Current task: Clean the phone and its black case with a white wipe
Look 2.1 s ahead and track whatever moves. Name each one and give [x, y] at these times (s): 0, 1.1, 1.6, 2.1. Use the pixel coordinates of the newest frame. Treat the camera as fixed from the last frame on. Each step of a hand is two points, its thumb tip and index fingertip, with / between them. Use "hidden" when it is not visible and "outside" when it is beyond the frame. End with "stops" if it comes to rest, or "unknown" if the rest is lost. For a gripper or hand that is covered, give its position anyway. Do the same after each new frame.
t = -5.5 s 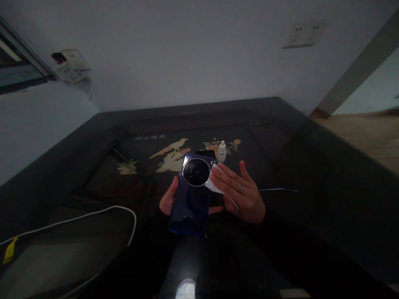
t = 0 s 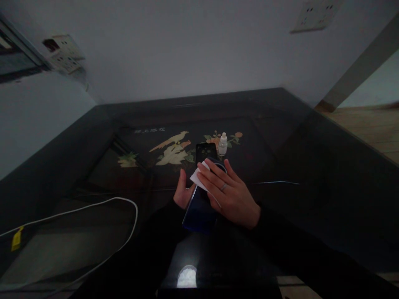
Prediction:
blue smartphone: [203, 202] hidden hidden [196, 183]
white wipe: [200, 176] [202, 190] [188, 218] [200, 186]
right hand: [211, 189]/[198, 173] [212, 203]/[197, 190] [200, 227]/[182, 214] [210, 204]/[195, 191]

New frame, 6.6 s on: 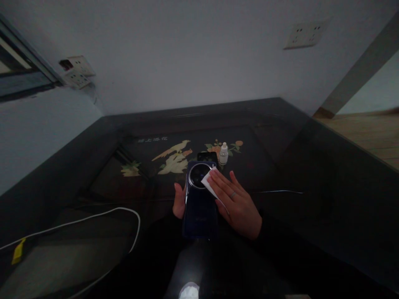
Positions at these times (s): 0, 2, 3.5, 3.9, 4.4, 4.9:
white wipe: [211, 183] [199, 189] [198, 193] [210, 178] [198, 196] [207, 196]
right hand: [217, 198]/[206, 180] [208, 202]/[195, 187] [209, 204]/[196, 190] [218, 194]/[206, 177] [207, 208]/[193, 195] [218, 208]/[203, 197]

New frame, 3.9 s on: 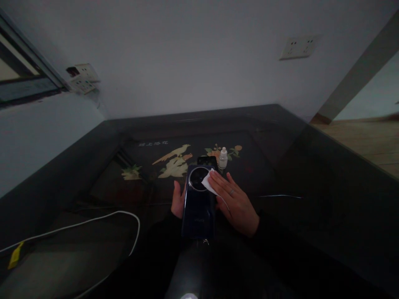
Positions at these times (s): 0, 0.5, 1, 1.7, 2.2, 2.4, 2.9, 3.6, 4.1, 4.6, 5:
blue smartphone: [199, 202] [206, 208] [199, 204] [204, 213] [195, 199] [190, 191] [192, 192] [193, 184] [226, 193] [232, 193] [223, 194]
black phone case with charm: [208, 162] [208, 162] [208, 162] [208, 162] [208, 162] [208, 162] [208, 162] [208, 162] [204, 181] [202, 181] [195, 187]
white wipe: [210, 182] [199, 199] [207, 200] [235, 184] [208, 197] [230, 177] [230, 178] [240, 179] stops
left hand: [183, 175]/[204, 169] [192, 181]/[208, 178] [183, 178]/[208, 171] [182, 183]/[207, 178] [177, 176]/[206, 173] [172, 173]/[193, 167] [172, 174]/[188, 168] [187, 185]/[180, 162] [195, 183]/[186, 160] [198, 174]/[192, 159] [186, 178]/[188, 174]
right hand: [219, 197]/[207, 180] [208, 211]/[194, 198] [219, 211]/[203, 200] [242, 194]/[230, 172] [220, 210]/[204, 195] [243, 176]/[231, 166] [228, 185]/[227, 170] [198, 194]/[202, 171] [239, 180]/[235, 165] [247, 179]/[238, 166] [232, 184]/[233, 167]

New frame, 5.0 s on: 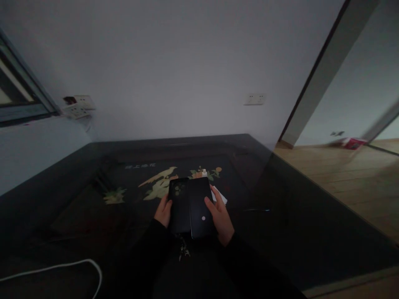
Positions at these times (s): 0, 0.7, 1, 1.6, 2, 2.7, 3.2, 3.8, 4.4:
blue smartphone: [201, 207] [195, 211] [194, 214] [193, 214] [186, 205] [184, 203] [186, 205] [198, 220] [198, 220]
black phone case with charm: [179, 205] [182, 212] [182, 213] [191, 216] [185, 207] [184, 205] [186, 207] [198, 221] [198, 221]
left hand: [172, 197]/[173, 193] [187, 206]/[180, 196] [189, 207]/[181, 198] [193, 209]/[185, 198] [187, 204]/[182, 193] [186, 203]/[183, 193] [187, 204]/[184, 193] [198, 222]/[198, 199] [199, 218]/[195, 195]
right hand: [207, 197]/[209, 185] [198, 203]/[203, 186] [196, 205]/[202, 185] [199, 202]/[203, 186] [196, 207]/[196, 193] [192, 223]/[189, 222] [195, 220]/[193, 219] [212, 195]/[205, 193] [212, 193]/[207, 188]

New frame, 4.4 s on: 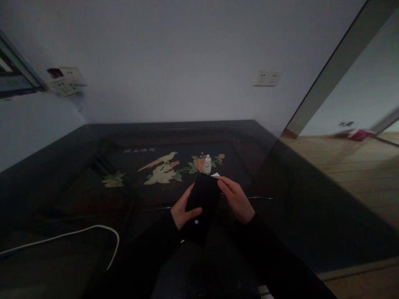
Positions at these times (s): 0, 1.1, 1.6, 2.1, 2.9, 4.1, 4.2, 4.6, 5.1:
blue smartphone: [201, 208] [193, 183] stops
black phone case with charm: [201, 208] [193, 185] stops
white wipe: [216, 175] [216, 175] [216, 175] [216, 175] [210, 185] stops
left hand: [202, 206]/[198, 182] [192, 179]/[185, 176] [191, 180]/[180, 175] [191, 181]/[178, 172] [191, 201]/[180, 176] [174, 178]/[173, 171] [174, 178]/[173, 171] [160, 173]/[159, 167] [159, 173]/[158, 170]
right hand: [217, 181]/[211, 175] [200, 194]/[202, 180] [199, 196]/[200, 180] unknown

